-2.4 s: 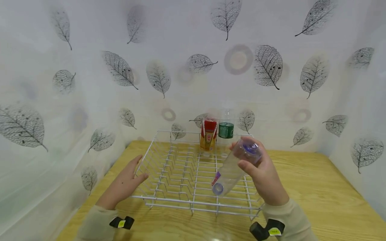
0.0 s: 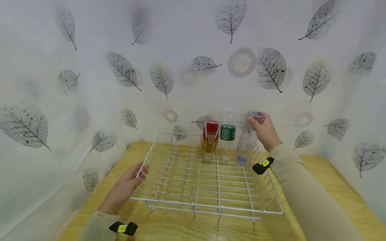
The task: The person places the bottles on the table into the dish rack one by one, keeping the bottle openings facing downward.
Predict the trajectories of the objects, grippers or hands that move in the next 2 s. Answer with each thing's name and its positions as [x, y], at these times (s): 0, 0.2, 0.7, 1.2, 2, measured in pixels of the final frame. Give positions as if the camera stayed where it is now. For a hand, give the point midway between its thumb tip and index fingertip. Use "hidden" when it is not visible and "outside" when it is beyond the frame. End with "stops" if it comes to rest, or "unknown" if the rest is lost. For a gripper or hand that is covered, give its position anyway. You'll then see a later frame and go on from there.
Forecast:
right hand: [254, 114] [253, 114] [248, 113] [246, 114] [259, 110]

